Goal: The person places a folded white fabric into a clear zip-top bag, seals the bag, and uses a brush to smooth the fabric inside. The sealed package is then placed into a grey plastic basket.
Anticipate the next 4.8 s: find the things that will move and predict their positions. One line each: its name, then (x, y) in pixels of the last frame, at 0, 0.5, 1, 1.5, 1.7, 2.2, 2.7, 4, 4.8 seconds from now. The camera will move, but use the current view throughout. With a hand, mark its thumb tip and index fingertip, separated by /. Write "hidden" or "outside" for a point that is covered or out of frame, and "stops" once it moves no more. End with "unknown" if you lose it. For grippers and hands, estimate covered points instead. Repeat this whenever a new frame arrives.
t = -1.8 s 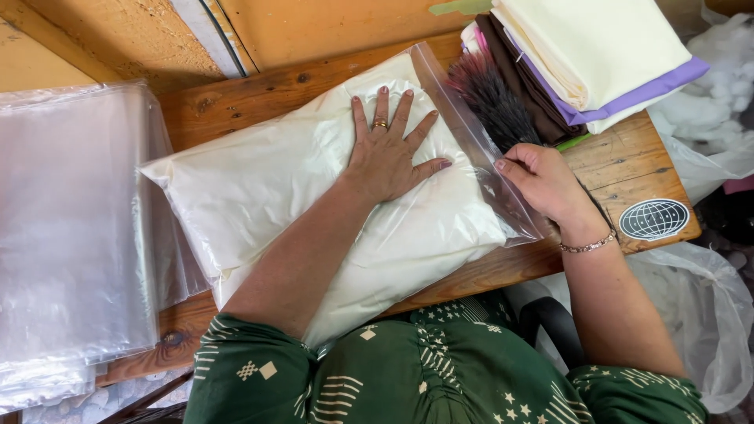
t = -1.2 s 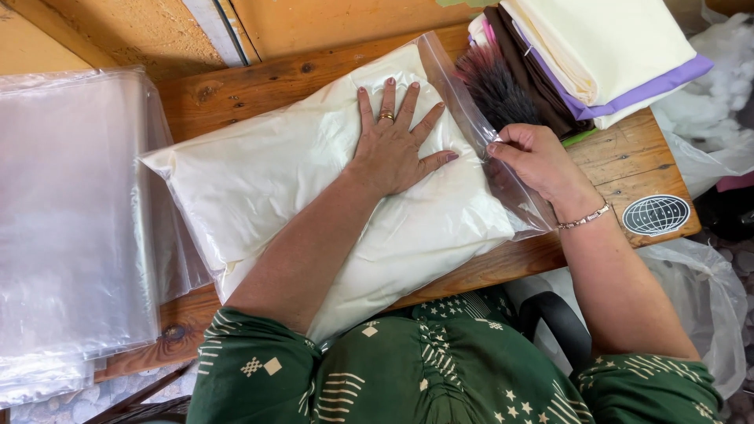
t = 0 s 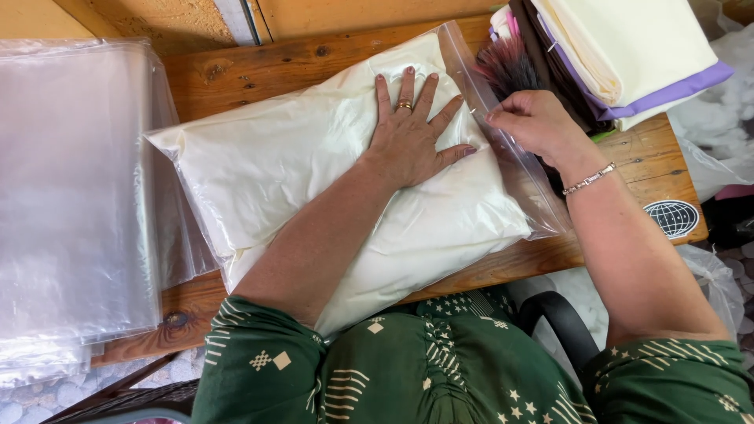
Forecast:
right hand: (488, 117)/(490, 124) (489, 119)/(497, 123) (482, 107)/(487, 110) (474, 101)/(478, 105) (481, 102)/(482, 105) (468, 89)/(471, 94) (463, 84)/(471, 87) (459, 59)/(462, 73) (474, 88)/(474, 94)

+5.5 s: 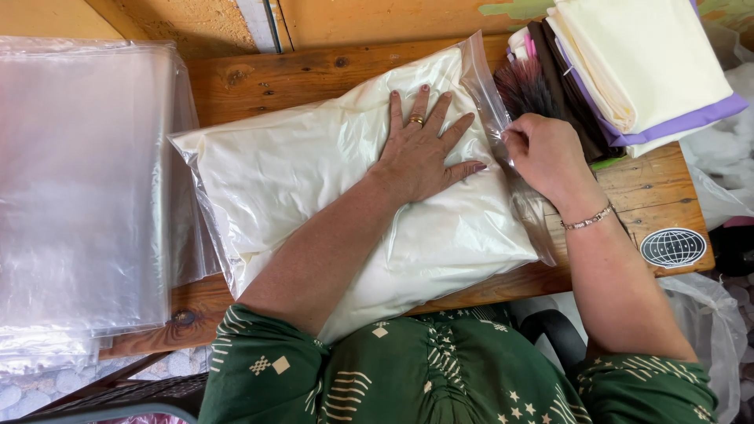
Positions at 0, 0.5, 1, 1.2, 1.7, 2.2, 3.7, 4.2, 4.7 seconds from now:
right hand: (509, 139)/(509, 133) (510, 147)/(513, 142) (520, 163)/(520, 161) (526, 176)/(531, 193) (524, 183)/(542, 207) (506, 152)/(532, 172) (537, 208)/(537, 219) (550, 230)/(561, 258) (568, 244)/(586, 254)

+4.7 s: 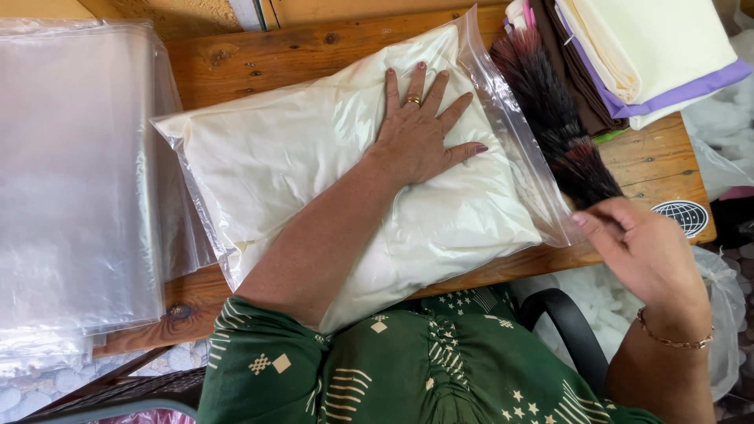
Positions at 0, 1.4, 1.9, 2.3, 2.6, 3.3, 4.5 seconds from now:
clear zip-top bag with folded white fabric: (359, 167) (361, 175) (361, 173) (363, 174) (363, 176) (373, 195) (367, 178)
black and red feather duster: (562, 134) (562, 134) (562, 134) (562, 134) (562, 134) (562, 134) (284, 222)
left hand: (486, 145)/(471, 92) (484, 149)/(470, 92) (488, 147)/(471, 90) (477, 110)/(469, 61) (490, 129)/(473, 85) (328, 116)/(281, 107) (425, 272)/(395, 239)
right hand: (574, 218)/(592, 228) (459, 96)/(469, 84) (447, 80)/(463, 52) (464, 200)/(473, 130) (474, 228)/(490, 169) (477, 230)/(493, 171) (408, 250)/(372, 237)

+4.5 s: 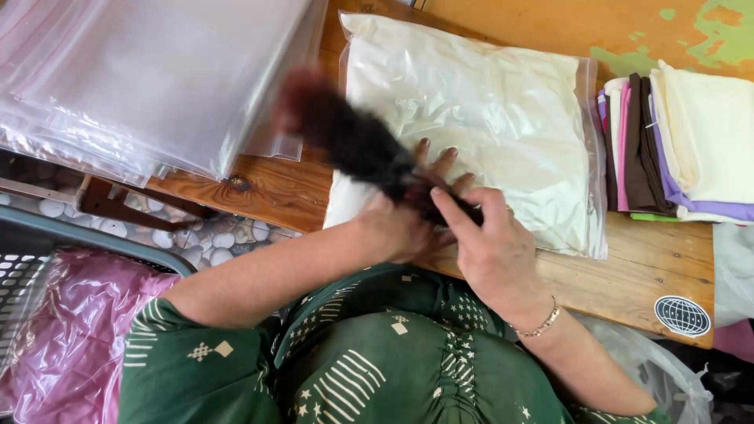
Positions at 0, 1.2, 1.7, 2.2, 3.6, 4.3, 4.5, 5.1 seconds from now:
clear zip-top bag with folded white fabric: (467, 141) (483, 115) (486, 128) (479, 130) (463, 171) (563, 31) (527, 115) (474, 146)
black and red feather duster: (371, 151) (417, 211) (507, 128) (588, 113) (622, 169) (636, 198) (636, 198) (646, 191)
left hand: (483, 237)/(455, 210) (423, 263)/(406, 152) (441, 253)/(427, 154) (457, 247)/(454, 158) (392, 134)/(341, 98) (396, 68)/(367, 52) (344, 139)/(355, 138) (437, 188)/(427, 128)
right hand: (472, 216)/(449, 190) (491, 246)/(476, 222) (552, 227)/(545, 200) (608, 178)/(601, 160) (606, 201)/(616, 197) (692, 112)/(717, 112) (688, 212)/(679, 183) (652, 267)/(659, 253)

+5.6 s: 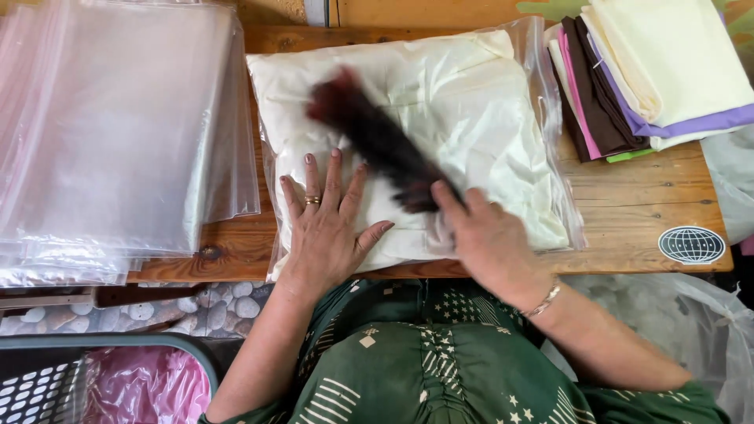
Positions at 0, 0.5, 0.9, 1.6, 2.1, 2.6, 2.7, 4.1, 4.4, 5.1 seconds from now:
black and red feather duster: (383, 144) (385, 144) (564, 138) (462, 85) (374, 152) (345, 209) (374, 172) (540, 128) (416, 130) (384, 188)
left hand: (390, 223)/(361, 178) (383, 221)/(349, 158) (353, 231)/(312, 156) (358, 256)/(311, 158) (369, 238)/(321, 156) (392, 247)/(363, 218) (389, 244)/(364, 215) (412, 211)/(365, 142) (403, 240)/(335, 153) (388, 209)/(327, 144)
right hand: (462, 222)/(446, 186) (459, 237)/(443, 201) (570, 211)/(571, 181) (490, 163)/(482, 129) (446, 229)/(429, 200) (451, 251)/(426, 230) (465, 230)/(437, 206) (564, 219)/(560, 187) (472, 235)/(462, 205) (470, 254)/(447, 228)

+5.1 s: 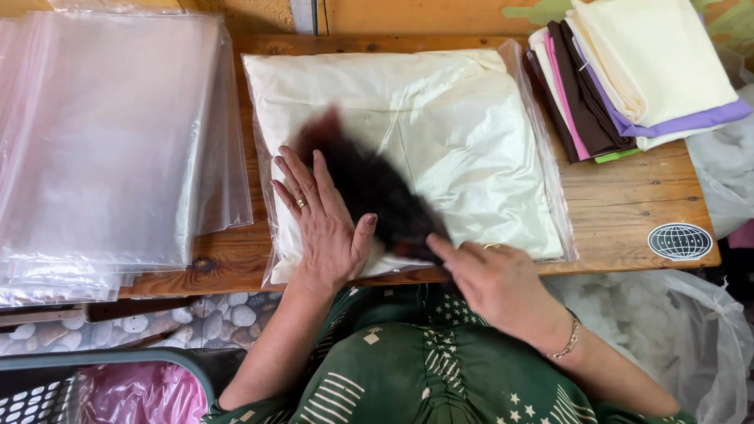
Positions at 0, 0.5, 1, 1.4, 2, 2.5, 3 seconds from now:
clear zip-top bag with folded white fabric: (406, 159) (403, 163) (407, 163) (408, 161) (407, 162) (405, 165) (369, 159)
black and red feather duster: (375, 194) (505, 131) (548, 125) (409, 170) (376, 194) (534, 118) (550, 126)
left hand: (379, 216)/(317, 153) (380, 200)/(331, 156) (374, 207)/(323, 162) (338, 182)/(254, 139) (300, 156)/(280, 154) (311, 141)/(274, 169) (300, 181)/(281, 151)
right hand: (462, 257)/(439, 232) (522, 224)/(522, 193) (566, 189)/(565, 167) (489, 242)/(471, 216) (468, 253)/(450, 228) (548, 212)/(551, 184) (571, 197)/(571, 172)

